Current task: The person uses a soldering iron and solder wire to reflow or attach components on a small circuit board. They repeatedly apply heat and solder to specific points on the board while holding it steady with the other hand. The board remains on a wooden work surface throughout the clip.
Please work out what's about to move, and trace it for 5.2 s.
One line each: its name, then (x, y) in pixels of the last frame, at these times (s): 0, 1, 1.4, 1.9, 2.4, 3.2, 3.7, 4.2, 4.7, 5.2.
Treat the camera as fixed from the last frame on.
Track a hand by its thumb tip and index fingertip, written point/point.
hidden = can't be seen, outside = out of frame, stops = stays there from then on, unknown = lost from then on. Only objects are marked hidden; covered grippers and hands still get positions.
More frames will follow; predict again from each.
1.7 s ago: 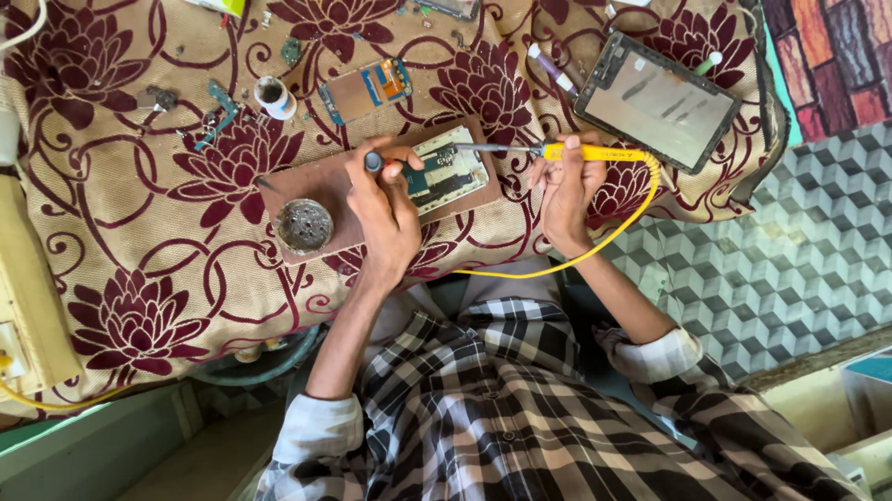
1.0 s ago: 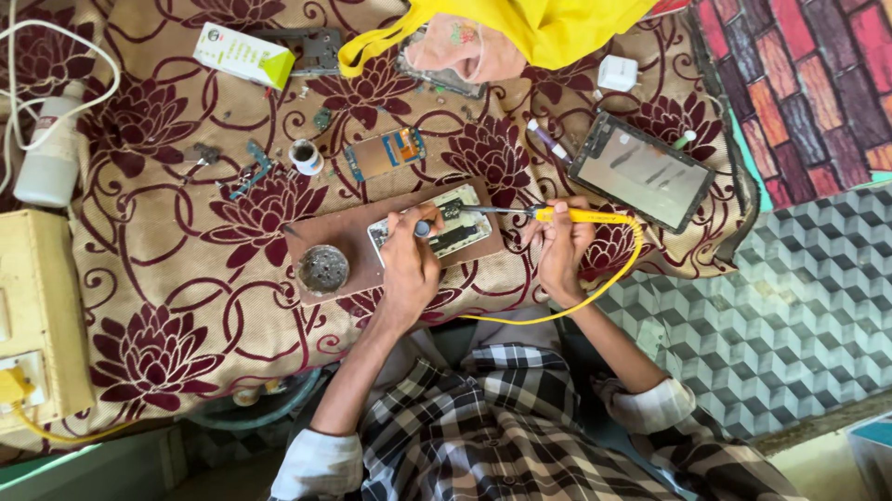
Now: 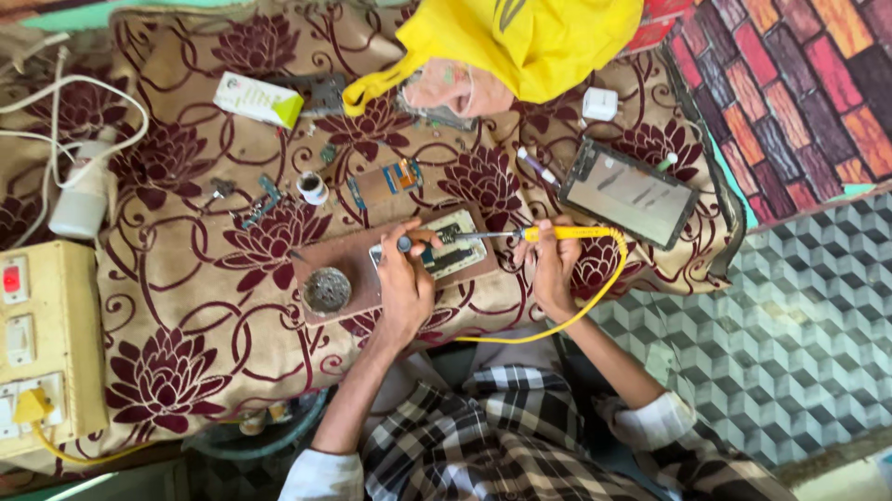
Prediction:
left hand: (408, 258)/(411, 220) (415, 264)/(421, 219) (417, 264)/(424, 224) (415, 265)/(416, 214) (416, 270)/(415, 213) stops

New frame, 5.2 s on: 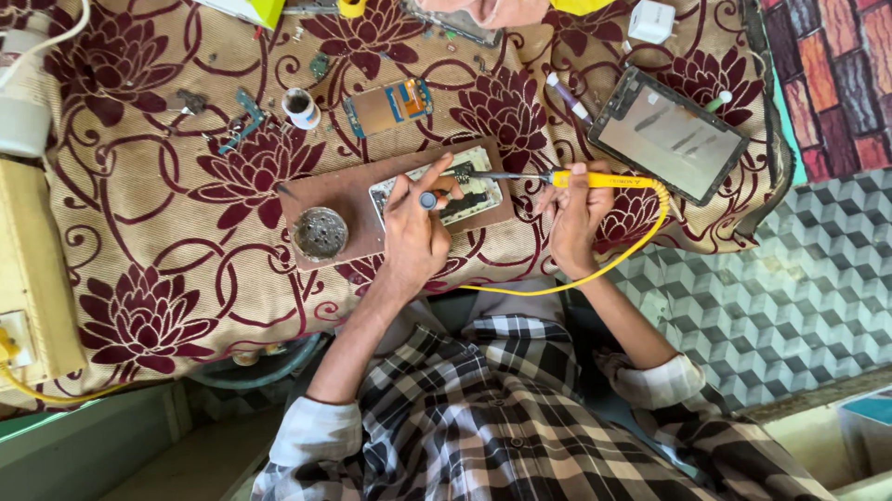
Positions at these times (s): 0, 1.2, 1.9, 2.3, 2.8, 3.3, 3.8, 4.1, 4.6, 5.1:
small screwdriver with blue cap: (433, 199) (434, 198) (436, 196) (431, 188) (367, 268) (393, 234) (371, 226) (369, 221) (384, 227) (376, 222)
left hand: (428, 217)/(444, 159) (428, 216)/(446, 158) (430, 220)/(447, 157) (429, 204)/(446, 170) (366, 274)/(370, 245) (390, 240)/(406, 219) (369, 220)/(379, 213) (371, 222)/(383, 215) (386, 224)/(395, 216) (376, 222)/(387, 213)
right hand: (581, 166)/(572, 175) (575, 171)/(566, 179) (575, 176)/(568, 182) (589, 179)/(578, 179) (597, 176)/(581, 170) (600, 174)/(582, 169) (594, 178)/(579, 167) (597, 174)/(582, 168) stops

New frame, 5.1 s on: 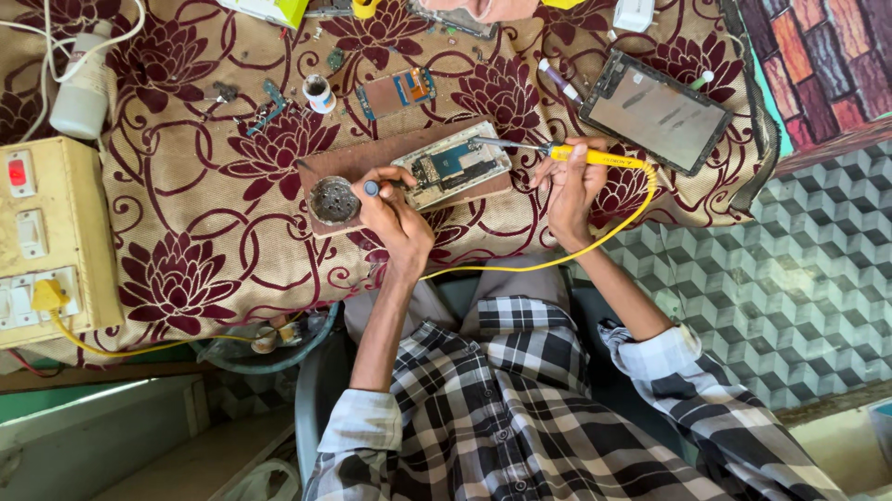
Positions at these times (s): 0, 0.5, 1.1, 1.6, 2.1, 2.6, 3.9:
yellow soldering iron: (567, 153) (568, 154) (569, 152) (568, 158) (527, 144) (513, 144) (489, 123)
small screwdriver with blue cap: (381, 186) (382, 184) (387, 156) (390, 160) (410, 174) (405, 174) (403, 197)
left hand: (381, 185)/(391, 180) (386, 179)/(392, 170) (388, 157)/(398, 146) (392, 160)/(401, 149) (408, 172)/(418, 144) (404, 172)/(415, 142) (403, 209)/(408, 180)
right hand: (585, 145)/(570, 143) (585, 148)/(570, 144) (588, 149)/(571, 144) (586, 147)/(568, 149) (536, 129)/(530, 140) (509, 128)/(514, 138) (479, 106)/(492, 126)

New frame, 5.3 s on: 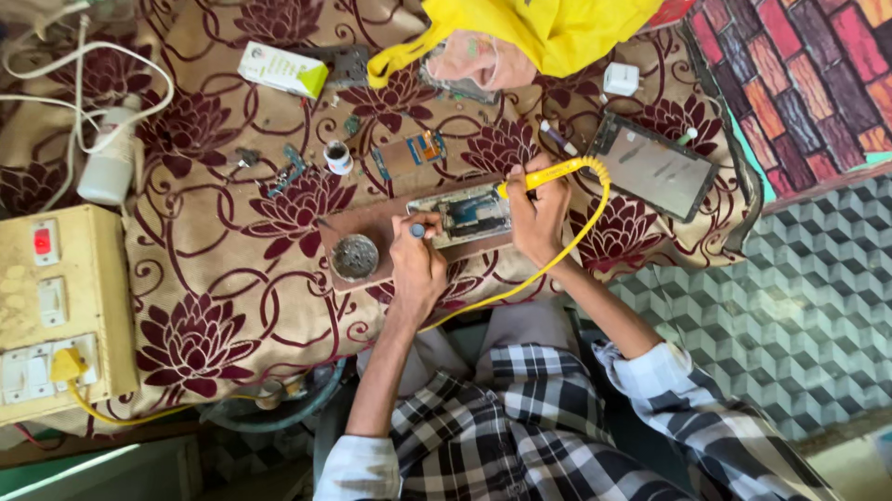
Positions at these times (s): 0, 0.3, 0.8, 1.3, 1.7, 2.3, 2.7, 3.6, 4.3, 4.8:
yellow soldering iron: (523, 184) (525, 191) (515, 184) (503, 172) (498, 151) (486, 153) (503, 182) (560, 196) (611, 172) (595, 181)
small screwdriver with blue cap: (421, 228) (419, 230) (419, 229) (415, 229) (411, 233) (416, 235) (417, 235) (430, 239) (485, 235) (491, 306)
left hand: (424, 241)/(428, 223) (423, 242)/(427, 217) (429, 245)/(431, 209) (420, 242)/(427, 203) (419, 242)/(424, 209) (423, 246)/(427, 209) (421, 246)/(427, 209) (426, 244)/(431, 203) (476, 243)/(495, 229) (495, 290)/(499, 284)
right hand: (515, 169)/(521, 186) (517, 175)/(522, 188) (504, 171)/(516, 186) (495, 158)/(505, 174) (473, 149)/(491, 159) (467, 149)/(487, 159) (490, 174)/(505, 186) (574, 185)/(561, 201) (628, 157)/(614, 176) (618, 177)/(594, 172)

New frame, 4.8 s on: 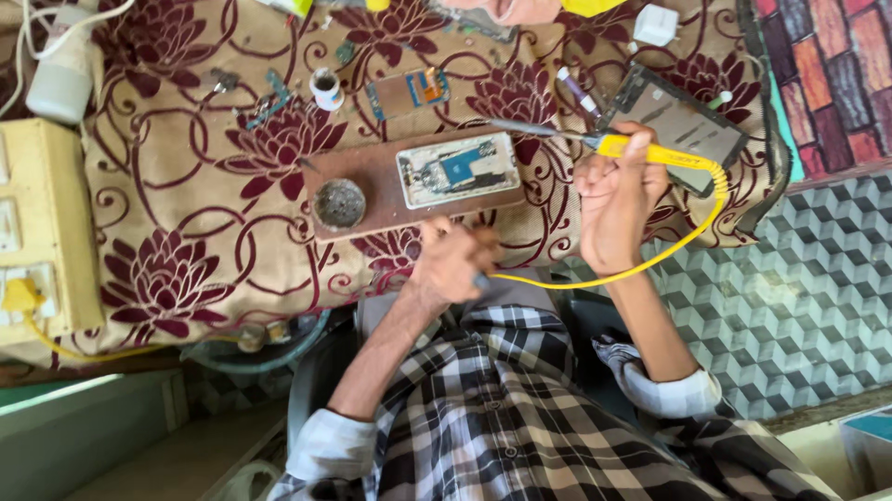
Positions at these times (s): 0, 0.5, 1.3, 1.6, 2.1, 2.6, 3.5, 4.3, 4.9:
yellow soldering iron: (616, 146) (405, 258) (387, 245) (386, 248) (389, 251) (386, 243) (559, 161) (573, 150) (572, 154)
small screwdriver with blue cap: (482, 276) hidden hidden hidden hidden (493, 309) (486, 320) (398, 208) (392, 202)
left hand: (489, 258)/(494, 253) (460, 308)/(456, 309) (478, 319)/(479, 317) (486, 331)/(485, 329) (493, 342)/(492, 338) (496, 348)/(499, 343) (500, 359)/(498, 365) (408, 207)/(418, 201) (397, 192)/(402, 188)
right hand: (644, 144)/(616, 135) (393, 261)/(392, 242) (385, 250)/(373, 234) (381, 252)/(371, 234) (381, 251)/(370, 232) (376, 243)/(367, 229) (581, 145)/(559, 169) (599, 138)/(570, 147) (595, 140)/(576, 151)

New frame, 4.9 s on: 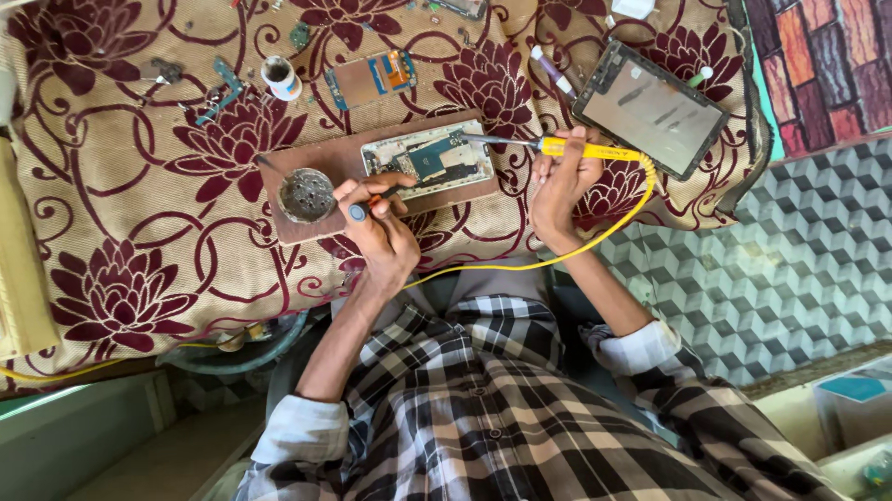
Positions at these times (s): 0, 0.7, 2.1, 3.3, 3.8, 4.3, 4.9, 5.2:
yellow soldering iron: (557, 146) (555, 156) (563, 147) (575, 136) (555, 163) (547, 166) (556, 146) (556, 148)
small screwdriver with blue cap: (369, 205) (364, 200) (395, 218) (388, 216) (397, 242) (397, 239) (403, 232) (388, 232)
left hand: (374, 193)/(379, 189) (366, 191)/(374, 187) (393, 214)/(402, 198) (407, 223)/(399, 207) (398, 232)/(405, 226) (397, 230)/(406, 228) (406, 238)/(408, 219) (396, 225)/(404, 221)
right hand: (581, 132)/(562, 143) (573, 137)/(563, 153) (588, 139)/(566, 143) (567, 164)/(570, 157) (557, 162)/(562, 157) (560, 158)/(553, 162) (567, 139)/(567, 142) (571, 145)/(565, 148)

